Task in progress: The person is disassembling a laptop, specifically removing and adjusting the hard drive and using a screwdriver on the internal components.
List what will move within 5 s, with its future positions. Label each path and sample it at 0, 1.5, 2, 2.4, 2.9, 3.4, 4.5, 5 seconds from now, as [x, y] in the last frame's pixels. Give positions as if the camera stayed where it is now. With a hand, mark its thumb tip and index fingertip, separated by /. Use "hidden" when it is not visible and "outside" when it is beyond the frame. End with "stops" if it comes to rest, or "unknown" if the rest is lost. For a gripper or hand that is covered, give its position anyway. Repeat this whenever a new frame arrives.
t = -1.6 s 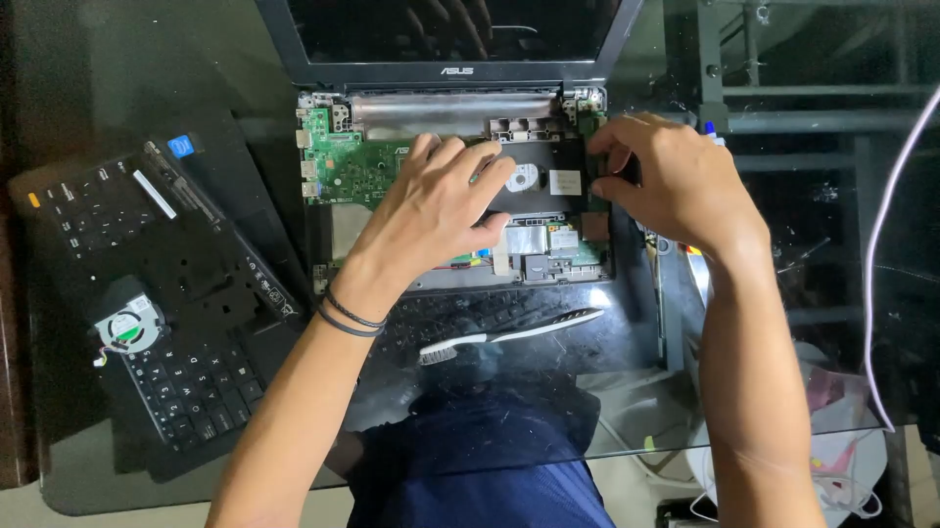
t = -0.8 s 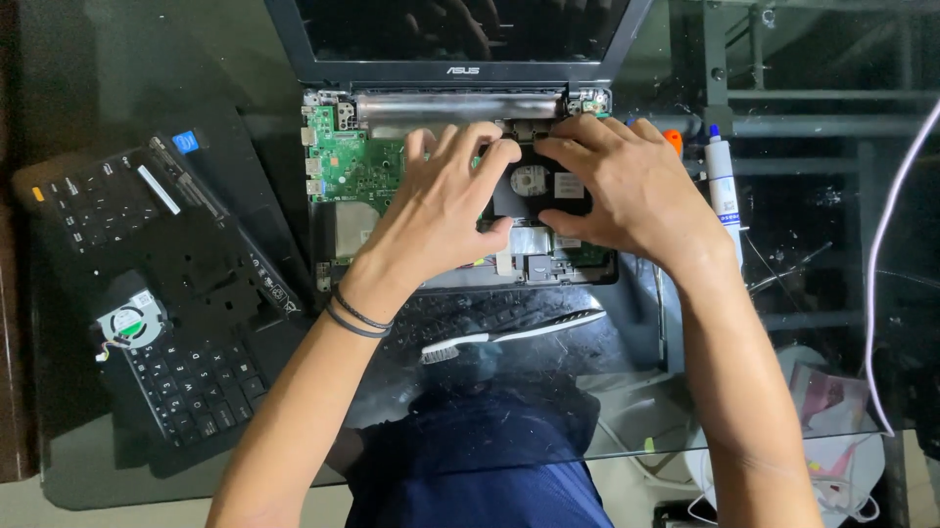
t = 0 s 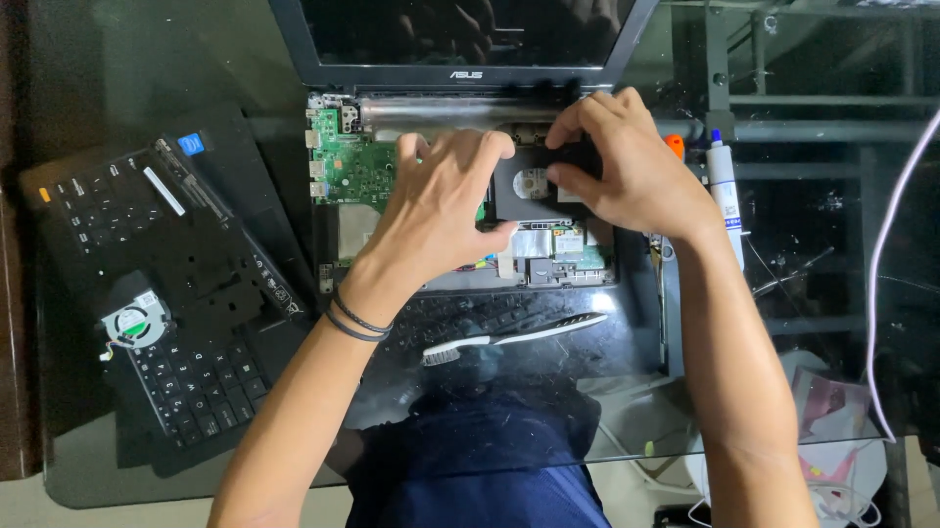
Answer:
black hard drive in metal caddy: [543, 182] [555, 147] [553, 166] [540, 183] [538, 182] [537, 184] [550, 173] [540, 178]
left hand: [507, 224]/[501, 160] [507, 158]/[483, 90] [493, 199]/[498, 123] [470, 251]/[477, 181] [456, 256]/[464, 187] [461, 258]/[462, 196] [501, 223]/[509, 161] [491, 155]/[488, 175]
right hand: [555, 174]/[559, 150] [589, 136]/[589, 107] [593, 156]/[593, 141] [573, 174]/[579, 165] [564, 178]/[586, 139] [567, 176]/[581, 150] [588, 157]/[593, 125] [556, 228]/[545, 107]

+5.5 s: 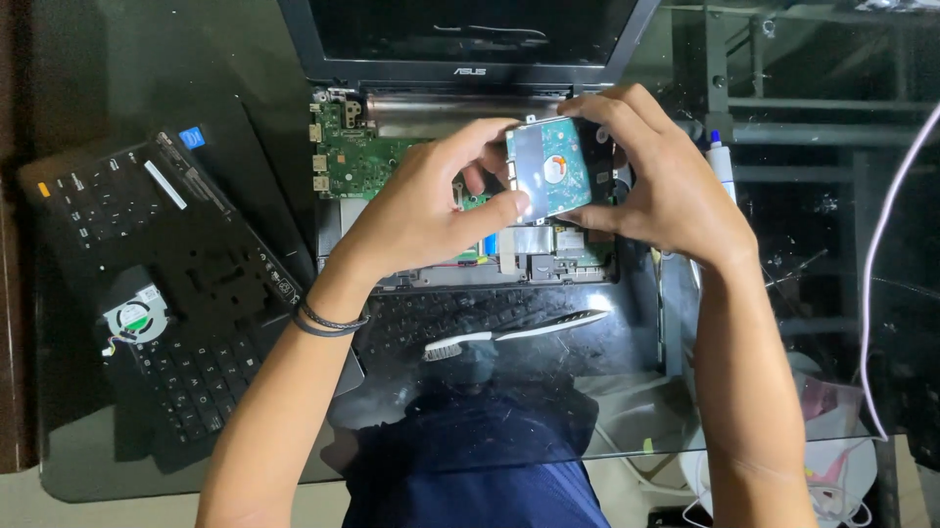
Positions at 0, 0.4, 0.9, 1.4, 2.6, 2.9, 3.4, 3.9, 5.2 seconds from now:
black hard drive in metal caddy: [560, 167] [568, 161] [550, 181] [544, 180] stops
left hand: [521, 202]/[526, 129] [505, 161]/[525, 139] [497, 157]/[531, 147] [361, 213]/[329, 182] [367, 229]/[353, 191] [451, 178]/[454, 171] [494, 226]/[510, 150] [494, 230]/[512, 156] [492, 229]/[523, 162]
right hand: [574, 220]/[562, 113] [562, 188]/[582, 146] [566, 239]/[546, 133] [552, 228]/[536, 132] [571, 214]/[562, 147] [675, 171]/[670, 164] [602, 196]/[598, 196] [566, 209]/[584, 167] [573, 183]/[588, 146]

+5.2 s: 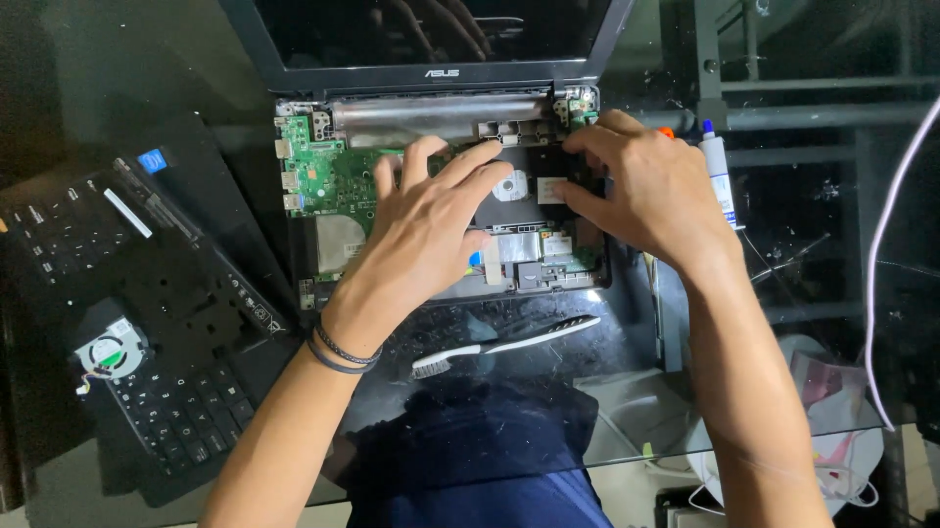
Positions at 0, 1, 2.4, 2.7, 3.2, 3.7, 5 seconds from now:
left hand: [474, 238]/[503, 168] [479, 256]/[491, 177] [455, 231]/[506, 197] [456, 243]/[521, 208] [509, 224]/[509, 192] [506, 208]/[504, 202] [509, 208]/[504, 204]
right hand: [557, 186]/[572, 146] [539, 181]/[552, 136] [593, 154]/[575, 137] [656, 157]/[667, 147] [591, 208]/[593, 205] [582, 193]/[584, 187] [591, 183]/[603, 186]

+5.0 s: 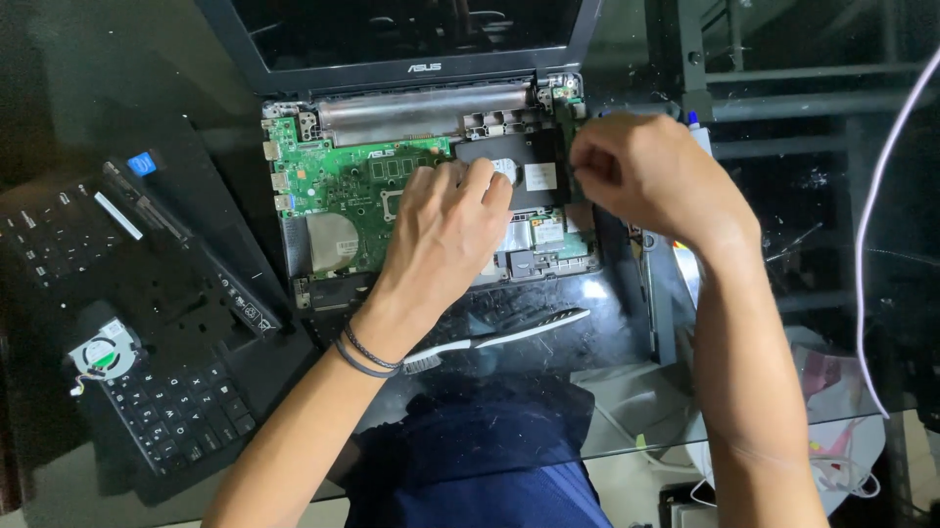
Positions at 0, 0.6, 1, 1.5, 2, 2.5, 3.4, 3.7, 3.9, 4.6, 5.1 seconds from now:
black hard drive in metal caddy: [508, 173] [510, 170] [507, 173] [508, 172] [512, 177] [518, 174] [532, 152] [526, 159] [523, 172] [509, 166] [512, 166]
left hand: [495, 202]/[490, 198] [489, 206]/[494, 185] [468, 213]/[459, 141] [470, 215]/[453, 137] [461, 219]/[456, 149] [478, 219]/[456, 148] [502, 211]/[496, 131] [494, 205]/[488, 130] [490, 209]/[492, 139] [481, 207]/[474, 136] [482, 209]/[478, 141]
right hand: [577, 175]/[589, 178] [570, 167]/[557, 134] [513, 206]/[523, 119] [514, 157]/[528, 133] [534, 169]/[539, 137] [531, 157]/[540, 129] [546, 121]/[553, 102] [559, 138]/[558, 115] [587, 174]/[572, 146] [572, 219]/[564, 213] [582, 198]/[593, 211]

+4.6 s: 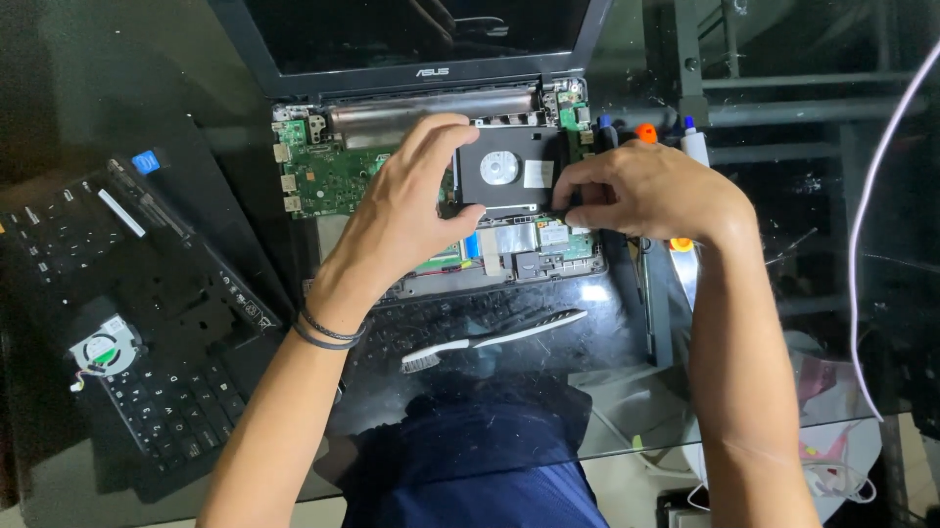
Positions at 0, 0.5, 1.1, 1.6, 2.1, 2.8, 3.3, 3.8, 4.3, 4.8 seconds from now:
left hand: [479, 209]/[474, 139] [481, 211]/[477, 144] [477, 212]/[484, 153] [488, 217]/[487, 165] [488, 214]/[494, 166] [486, 213]/[487, 168] [451, 210]/[467, 165] [455, 217]/[475, 152] [461, 216]/[478, 140] [462, 211]/[490, 160]
right hand: [570, 222]/[562, 216] [579, 202]/[590, 214] [565, 215]/[600, 209] [606, 175]/[588, 174] [606, 174]/[586, 160] [565, 190]/[560, 143] [568, 193]/[577, 166] [585, 172]/[568, 163] [576, 172]/[556, 168] [586, 174]/[561, 167]

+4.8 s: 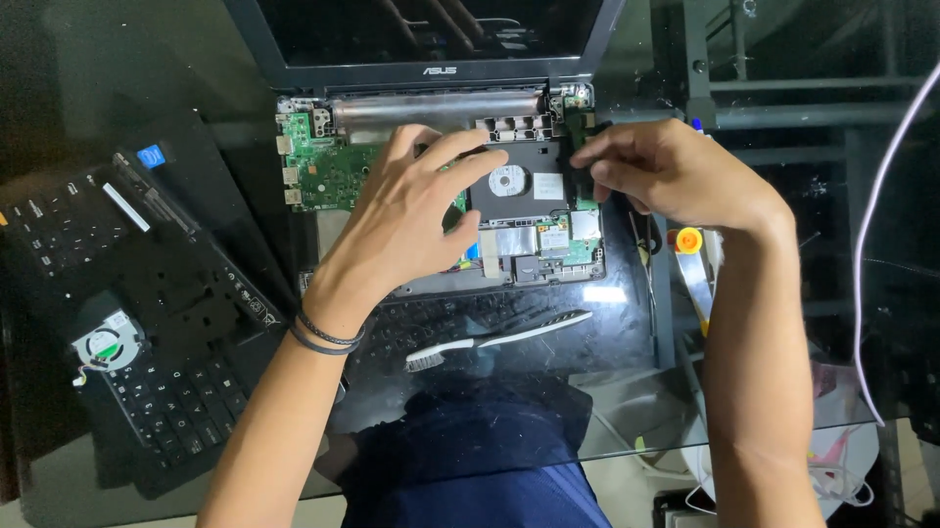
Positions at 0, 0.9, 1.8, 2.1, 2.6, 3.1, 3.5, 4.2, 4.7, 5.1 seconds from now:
thin black screwdriver with blue cap: hidden hidden hidden hidden [629, 200] [644, 195] [643, 183] [654, 159] [645, 210] hidden
left hand: [471, 210]/[500, 159] [489, 215]/[500, 170] [489, 219]/[497, 177] [490, 216]/[497, 176] [489, 218]/[496, 175] [479, 223]/[487, 134] [477, 217]/[481, 158] [476, 218]/[477, 164] [467, 214]/[484, 159] [463, 205]/[480, 159]
right hand: [596, 174]/[570, 167] [568, 191]/[553, 172] [569, 196]/[555, 175] [592, 177]/[579, 163] [623, 153]/[654, 126] [631, 154]/[647, 161] [650, 148]/[669, 163] [653, 126]/[656, 119] [612, 164]/[629, 140] [526, 207]/[536, 124]

